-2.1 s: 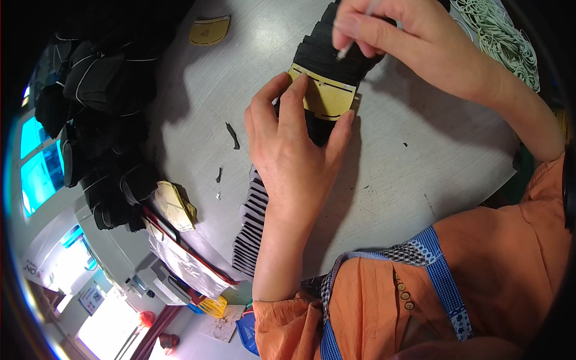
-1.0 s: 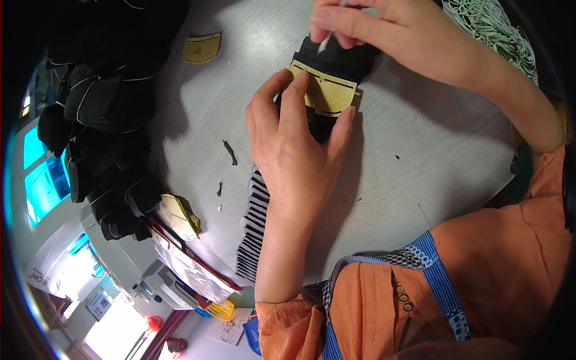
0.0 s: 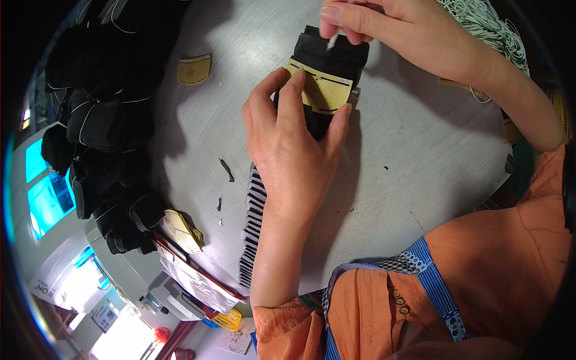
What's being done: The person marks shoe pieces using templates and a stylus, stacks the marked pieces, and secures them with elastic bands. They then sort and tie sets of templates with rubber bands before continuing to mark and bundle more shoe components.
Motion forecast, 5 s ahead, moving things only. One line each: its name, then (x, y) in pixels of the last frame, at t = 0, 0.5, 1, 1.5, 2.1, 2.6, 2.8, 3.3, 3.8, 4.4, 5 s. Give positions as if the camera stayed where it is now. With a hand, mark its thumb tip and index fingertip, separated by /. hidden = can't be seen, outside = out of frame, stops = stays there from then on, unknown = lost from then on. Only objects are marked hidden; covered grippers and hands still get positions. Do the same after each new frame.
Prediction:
white marking stylus: (341, 25) (356, 14) (366, 6) (378, 2) (389, 7) (321, 110) (298, 148) (261, 210) (280, 184) (317, 132) hidden
yellow slotted template: (320, 87) (326, 80) (330, 70) (335, 62) (345, 50) (222, 84) stops
stack of small black shoe pieces: (316, 121) (322, 112) (326, 101) (331, 91) (343, 80) (284, 155) (283, 165) (257, 233) (253, 231) (287, 184) (276, 195)
left hand: (336, 112)/(299, 77) (341, 105)/(304, 67) (347, 93)/(311, 56) (348, 86)/(319, 50) (358, 73)/(323, 39) (205, 171)/(186, 159) (218, 275)/(208, 271) (269, 259)/(257, 254) (261, 260)/(250, 251) (295, 194)/(254, 195) (297, 205)/(228, 194)
right hand: (332, 14)/(339, 34) (346, 10)/(354, 36) (359, 9)/(365, 31) (369, 9)/(373, 28) (383, 32)/(370, 24) (352, 53)/(340, 19) (343, 39)/(338, 11) (243, 223)/(230, 197) (248, 221)/(228, 196) (309, 190)/(303, 151) (244, 188)/(224, 142)

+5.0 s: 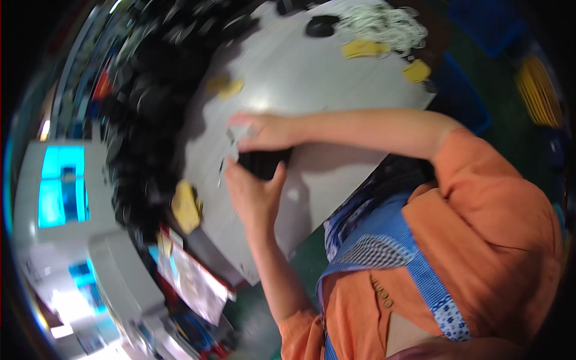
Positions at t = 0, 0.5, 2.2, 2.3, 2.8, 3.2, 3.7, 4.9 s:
white marking stylus: hidden hidden (347, 80) (343, 110) (326, 122) (308, 121) (318, 114) (350, 127)
stack of small black shoe pieces: (263, 160) (262, 165) (320, 134) (301, 118) (285, 113) (295, 107) (296, 102) (312, 113)
white elastic band: hidden hidden (321, 101) (310, 113) (297, 123) (290, 114) (293, 119) (319, 127)
left hand: (278, 167)/(228, 158) (281, 174)/(241, 155) (338, 154)/(300, 110) (323, 139)/(282, 109) (301, 124)/(268, 104) (306, 116)/(271, 100) (295, 110)/(271, 100) (324, 135)/(293, 103)
right hand: (240, 148)/(230, 124) (362, 55)/(366, 52) (330, 106)/(338, 111) (329, 152)/(339, 143) (318, 155)/(324, 145) (306, 163)/(312, 152) (308, 152)/(313, 143) (336, 155)/(344, 145)

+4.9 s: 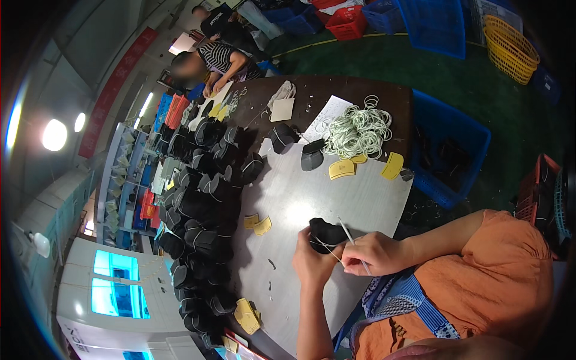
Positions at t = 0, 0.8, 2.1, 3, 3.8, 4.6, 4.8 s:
white marking stylus: (352, 242) hidden (408, 130) (377, 164) (357, 209) (350, 188) (323, 195)
stack of small black shoe pieces: (327, 234) (381, 213) hidden hidden hidden hidden hidden
white elastic band: (329, 250) (376, 215) hidden hidden hidden hidden hidden
bunch of large black shoe panels: hidden hidden hidden hidden (266, 174) (287, 217) (304, 230)
left hand: (340, 248)/(311, 230) (380, 241)/(350, 201) (353, 229)/(346, 218) (351, 230)/(343, 218) (280, 166)/(275, 162) (278, 229)/(277, 220) (282, 234)/(289, 227)
right hand: (347, 266)/(350, 257) (392, 231)/(378, 179) (390, 132)/(386, 123) (354, 160)/(345, 155) (357, 227)/(344, 220) (337, 205)/(324, 189) (311, 216)/(303, 204)

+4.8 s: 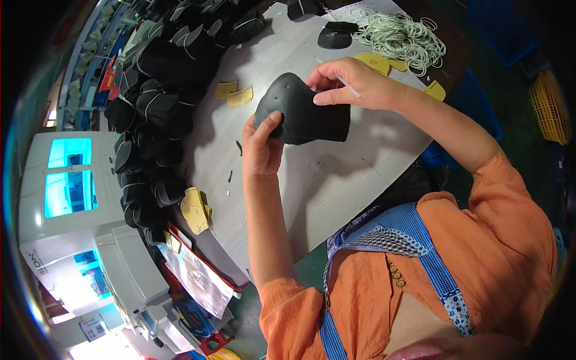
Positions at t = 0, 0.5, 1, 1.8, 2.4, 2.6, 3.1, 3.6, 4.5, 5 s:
white marking stylus: (340, 79) (346, 98) (386, 90) (331, 114) (411, 167) (428, 167) (467, 167) hidden hidden hidden
bunch of large black shoe panels: (301, 112) (281, 138) (255, 163) (255, 163) (255, 163) (255, 163) (255, 163) (255, 163) (255, 163) hidden
left hand: (266, 110)/(277, 105) (273, 142)/(266, 125) (311, 189)/(304, 168) (332, 210)/(319, 184) (334, 206)/(322, 176) (334, 207)/(321, 178) (357, 180)/(328, 135) (356, 193)/(324, 143) (486, 65)/(477, 67) outside
right hand: (315, 98)/(307, 80) (324, 114)/(323, 110) (364, 97)/(355, 90) (332, 133)/(318, 120) (405, 183)/(400, 170) (404, 197)/(402, 185) (462, 181)/(451, 181) (533, 181)/(524, 181) (525, 79)/(523, 75) (473, 3)/(475, 6)

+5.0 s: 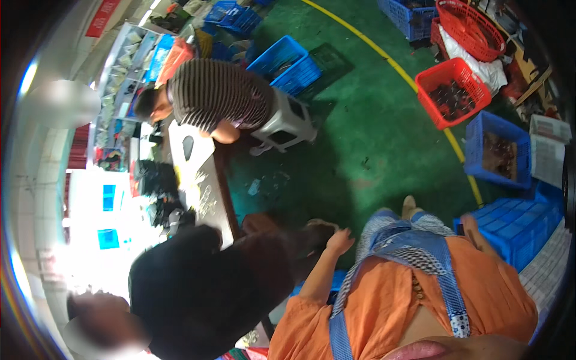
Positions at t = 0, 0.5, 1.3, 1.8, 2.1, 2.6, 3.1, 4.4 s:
white marking stylus: hidden hidden hidden hidden hidden (174, 111) hidden (272, 1)
bundle of large yellow templates: hidden hidden hidden hidden hidden (153, 113) hidden outside
left hand: (352, 240)/(349, 234) (334, 177)/(331, 180) (329, 81)/(329, 87) (233, 53)/(229, 56) (222, 67)/(218, 72) (211, 90)/(202, 100) (211, 85)/(202, 97) outside
right hand: (457, 207)/(457, 209) (436, 93)/(435, 96) (334, 0)/(335, 3) (288, 16)/(291, 16) (225, 49)/(226, 51) (170, 113)/(169, 116) (158, 122)/(156, 124) (280, 1)/outside

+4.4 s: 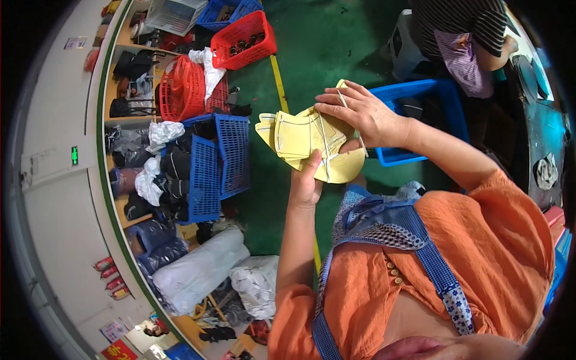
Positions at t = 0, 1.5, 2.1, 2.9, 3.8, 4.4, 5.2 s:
white marking stylus: (362, 144) hidden hidden outside hidden hidden hidden
bundle of large yellow templates: (331, 162) outside outside hidden hidden hidden hidden
bundle of small yellow templates: (304, 135) outside outside outside hidden hidden hidden
left hand: (315, 154)/(310, 133) outside outside outside unknown
right hand: (346, 150)/(319, 104) outside outside outside unknown

